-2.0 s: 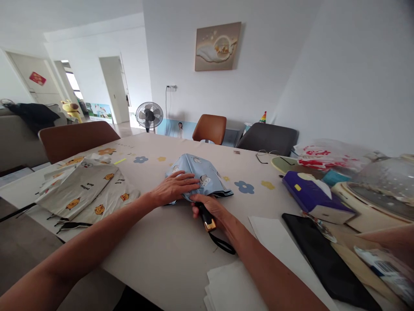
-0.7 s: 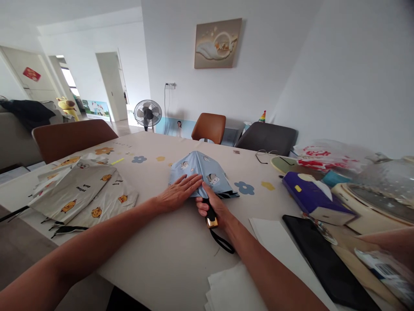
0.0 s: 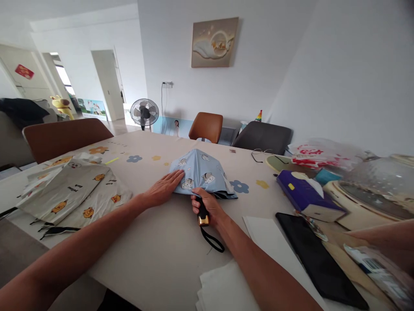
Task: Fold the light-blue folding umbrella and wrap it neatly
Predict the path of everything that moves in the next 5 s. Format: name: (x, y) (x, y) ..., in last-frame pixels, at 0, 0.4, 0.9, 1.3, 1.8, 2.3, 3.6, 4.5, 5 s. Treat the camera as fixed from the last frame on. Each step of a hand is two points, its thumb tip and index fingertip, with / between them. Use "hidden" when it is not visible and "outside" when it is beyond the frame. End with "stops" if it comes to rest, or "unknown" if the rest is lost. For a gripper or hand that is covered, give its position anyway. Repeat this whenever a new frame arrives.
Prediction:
left hand: (168, 188)/(185, 175) (184, 172)/(195, 166) (213, 162)/(212, 164) (212, 147)/(215, 145) (187, 145)/(189, 141) (174, 156)/(175, 165) (171, 169)/(170, 168) (166, 175)/(162, 175) (175, 168)/(178, 164)

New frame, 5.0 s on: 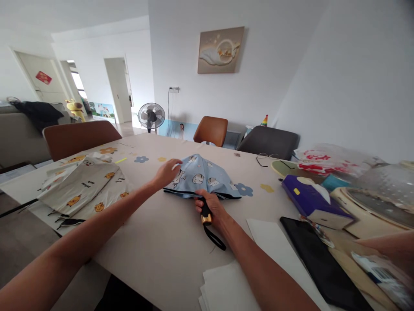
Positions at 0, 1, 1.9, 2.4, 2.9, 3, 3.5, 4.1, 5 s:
left hand: (181, 168)/(183, 165) (209, 177)/(194, 177) unknown
right hand: (196, 191)/(200, 193) (193, 192)/(196, 194) (189, 193)/(187, 197) (188, 192)/(186, 195) (189, 194)/(191, 197) stops

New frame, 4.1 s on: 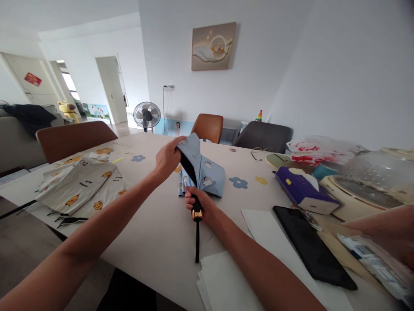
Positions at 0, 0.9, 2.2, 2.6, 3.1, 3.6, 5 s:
light-blue folding umbrella: (200, 173) (195, 174) (195, 172) (199, 170) (201, 166) (201, 165) (191, 174)
left hand: (176, 151)/(186, 139) (159, 175)/(165, 167) (166, 172)/(172, 170) (183, 184)/(188, 180) (183, 179)/(186, 179) (184, 165)/(185, 165) (184, 162)/(185, 163)
right hand: (185, 187)/(189, 190) (187, 184)/(190, 189) (189, 184)/(192, 190) (192, 181)/(194, 187) (194, 175)/(196, 181) (190, 180)/(192, 187) (180, 195)/(180, 197)

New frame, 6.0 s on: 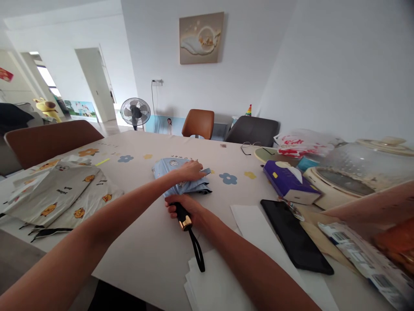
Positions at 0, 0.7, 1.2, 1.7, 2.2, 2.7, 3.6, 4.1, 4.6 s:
light-blue folding umbrella: (179, 178) (182, 177) (174, 176) (175, 176) (197, 172) (183, 172) (181, 173) (185, 171) (186, 171)
left hand: (205, 175)/(201, 175) (189, 143)/(189, 146) (132, 153)/(133, 156) (133, 160)/(132, 163) (167, 177)/(167, 181) (177, 184)/(178, 187) (172, 191)/(174, 190) (165, 180)/(163, 178) (157, 182)/(155, 177)
right hand: (166, 200)/(170, 201) (166, 199)/(168, 201) (165, 197)/(170, 199) (168, 191)/(172, 195) (180, 184)/(183, 188) (171, 186)/(174, 191) (175, 186)/(175, 189) (174, 188)/(177, 192) (178, 184)/(181, 188)

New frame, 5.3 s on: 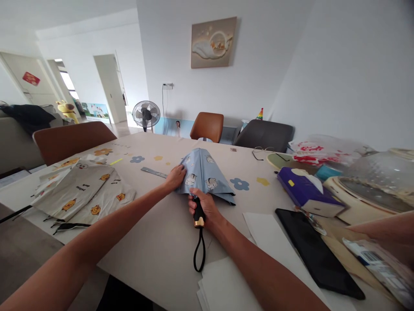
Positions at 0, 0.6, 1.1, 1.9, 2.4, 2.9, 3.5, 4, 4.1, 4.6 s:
light-blue folding umbrella: (201, 174) (201, 175) (195, 174) (191, 173) (190, 177) (189, 182) (191, 180) (194, 182) (193, 181) (189, 181)
left hand: (187, 170)/(187, 167) (193, 175)/(192, 172) (193, 169)/(194, 173) (188, 172)/(190, 171) (187, 169)/(189, 170) (163, 160)/(162, 158) (216, 185)/(222, 184) (220, 176)/(225, 176) (220, 169)/(225, 169) (161, 168)/(169, 168)
right hand: (190, 188)/(192, 193) (189, 188)/(190, 195) (181, 195)/(186, 202) (177, 195)/(176, 194) (179, 198)/(180, 199) stops

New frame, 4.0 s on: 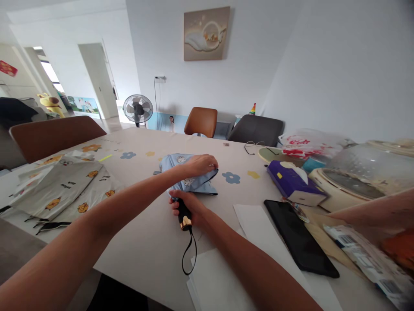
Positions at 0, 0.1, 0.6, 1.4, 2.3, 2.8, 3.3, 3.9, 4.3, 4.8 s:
light-blue folding umbrella: (186, 176) (185, 175) (181, 175) (178, 175) (186, 175) (184, 176) (180, 175) (185, 169) (186, 161) (189, 163)
left hand: (213, 170)/(217, 170) (212, 163)/(217, 162) (151, 162)/(159, 162) (134, 181)/(137, 184) (187, 165)/(172, 163) (185, 165)/(181, 165) (179, 163)/(178, 161) (170, 156)/(174, 161) (176, 163)/(178, 168) (168, 161)/(167, 167)
right hand: (170, 192)/(174, 195) (170, 192)/(173, 194) (171, 193)/(174, 194) (180, 180)/(175, 189) (171, 187)/(174, 198) (170, 187)/(170, 191) (168, 189)/(165, 191) (174, 187)/(175, 190) (184, 180)/(178, 182) (189, 174)/(195, 185)

